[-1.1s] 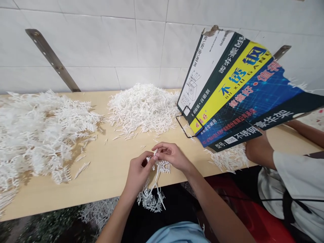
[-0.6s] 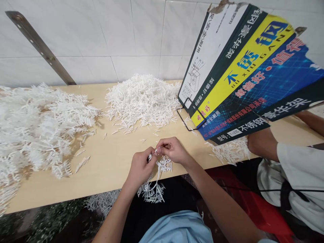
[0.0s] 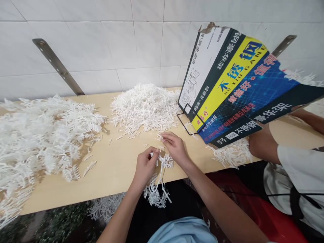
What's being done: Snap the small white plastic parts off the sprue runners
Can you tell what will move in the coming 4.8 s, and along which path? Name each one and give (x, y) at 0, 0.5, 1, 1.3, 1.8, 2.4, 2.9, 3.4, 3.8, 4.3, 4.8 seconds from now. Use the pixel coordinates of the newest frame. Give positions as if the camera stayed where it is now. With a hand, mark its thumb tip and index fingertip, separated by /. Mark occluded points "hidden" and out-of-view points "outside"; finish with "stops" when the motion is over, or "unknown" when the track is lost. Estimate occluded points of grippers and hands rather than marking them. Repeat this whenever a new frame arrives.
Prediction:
white plastic sprue runner with small parts: (159, 179) (160, 179) (160, 181) (159, 184) (160, 180) (158, 183) (157, 186) (159, 186) (162, 186) (160, 182) (163, 183)
left hand: (157, 152)/(157, 158) (159, 150)/(160, 156) (159, 151)/(153, 145) (161, 154)/(159, 149) (158, 152)/(157, 152) (156, 157)/(156, 157) (155, 157)/(154, 160) (156, 160)/(156, 167) (158, 163)/(151, 174) (151, 134)/(146, 119) (166, 156)/(167, 160)
right hand: (162, 140)/(159, 137) (161, 142)/(164, 151) (159, 144)/(155, 145) (157, 150)/(159, 154) (159, 146)/(160, 149) (157, 148)/(158, 152) (153, 158)/(157, 158) (155, 158)/(157, 159) (164, 157)/(165, 160) (161, 147)/(161, 147) (162, 146)/(163, 149)

